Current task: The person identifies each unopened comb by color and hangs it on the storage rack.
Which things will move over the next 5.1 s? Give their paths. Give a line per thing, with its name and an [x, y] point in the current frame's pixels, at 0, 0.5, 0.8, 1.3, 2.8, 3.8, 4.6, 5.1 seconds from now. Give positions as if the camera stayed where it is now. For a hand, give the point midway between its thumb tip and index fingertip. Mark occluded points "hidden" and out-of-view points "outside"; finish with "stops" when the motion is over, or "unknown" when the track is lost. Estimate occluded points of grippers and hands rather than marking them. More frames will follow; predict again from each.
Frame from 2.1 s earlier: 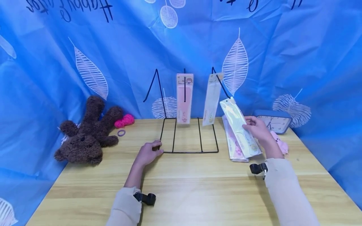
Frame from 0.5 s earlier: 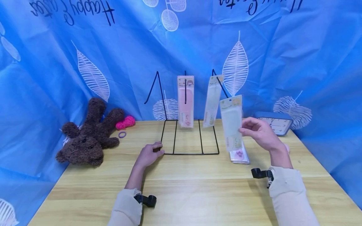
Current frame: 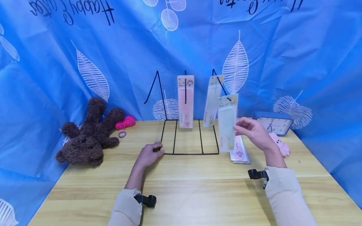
green comb in clear packet: [227, 124] [221, 117] [219, 112] [217, 108] [207, 102] stops
pink comb in flower-print packet: [238, 144] [238, 144] [238, 144] [238, 144] [238, 144] [232, 142] [241, 134] [235, 125]
right hand: [236, 127] [229, 120] [226, 114] [224, 109] [238, 123] [239, 137] [251, 131] [249, 122]

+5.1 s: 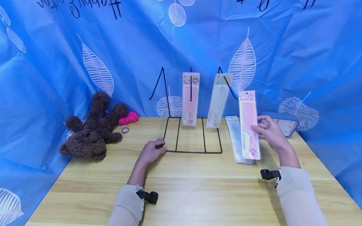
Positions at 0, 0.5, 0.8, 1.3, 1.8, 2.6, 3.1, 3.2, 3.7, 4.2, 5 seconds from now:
pink comb in flower-print packet: [249, 125] [235, 128] [225, 128] [217, 128] [210, 124] [201, 126] [200, 125] [199, 125] [193, 117] [191, 111] [191, 106]
right hand: [255, 122] [242, 125] [232, 126] [226, 129] [222, 129] [212, 131] [209, 130] [207, 129] [200, 121] [197, 114] [197, 110]

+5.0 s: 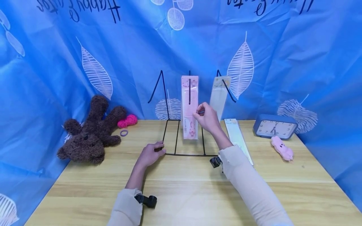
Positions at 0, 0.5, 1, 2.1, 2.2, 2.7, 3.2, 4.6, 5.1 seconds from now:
green comb in clear packet: [238, 141] [238, 141] [238, 141] [239, 142] [239, 143] [239, 141] [236, 137] [234, 132] [229, 133]
right hand: [196, 112] [199, 123] [221, 130] [240, 137] [240, 138] [242, 134] [240, 127] [243, 129] [236, 128]

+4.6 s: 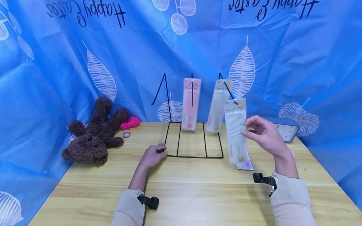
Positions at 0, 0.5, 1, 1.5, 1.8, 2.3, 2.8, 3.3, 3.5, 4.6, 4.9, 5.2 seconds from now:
green comb in clear packet: [236, 132] [231, 134] [225, 124] [220, 120] [220, 117] [221, 113] [218, 110] [217, 105] stops
pink comb in cartoon-print packet: [246, 163] [246, 163] [246, 163] [246, 163] [246, 163] [246, 163] [246, 163] [246, 163] [246, 163] [239, 143] stops
right hand: [245, 131] [238, 130] [232, 122] [228, 119] [227, 116] [228, 111] [226, 109] [231, 118] [237, 122] [240, 143] [242, 142] [243, 141]

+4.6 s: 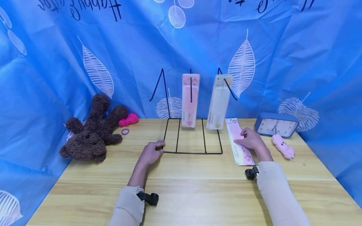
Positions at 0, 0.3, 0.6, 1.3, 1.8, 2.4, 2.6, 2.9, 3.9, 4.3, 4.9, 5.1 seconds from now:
pink comb in cartoon-print packet: [239, 141] [241, 142] [240, 144] [235, 130] [220, 127] [205, 127] [203, 126] [202, 128] [192, 122] [193, 118] [193, 112] [192, 110]
right hand: [239, 139] [242, 139] [242, 137] [239, 126] [225, 128] [212, 130] [209, 129] [208, 131] [195, 126] [196, 120] [196, 113] [195, 110]

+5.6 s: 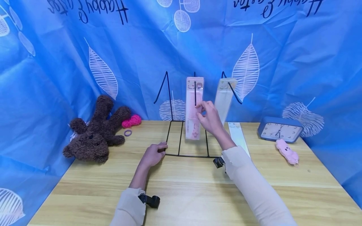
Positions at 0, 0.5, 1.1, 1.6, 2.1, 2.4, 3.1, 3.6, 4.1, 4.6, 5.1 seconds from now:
green comb in clear packet: [240, 142] [240, 142] [240, 142] [240, 142] [240, 142] [241, 145] [243, 146] [243, 137] [246, 128] [254, 119] [265, 115]
right hand: [197, 111] [199, 117] [214, 132] [229, 132] [239, 135] [239, 136] [238, 139] [241, 129] [246, 122] [252, 115] [256, 116]

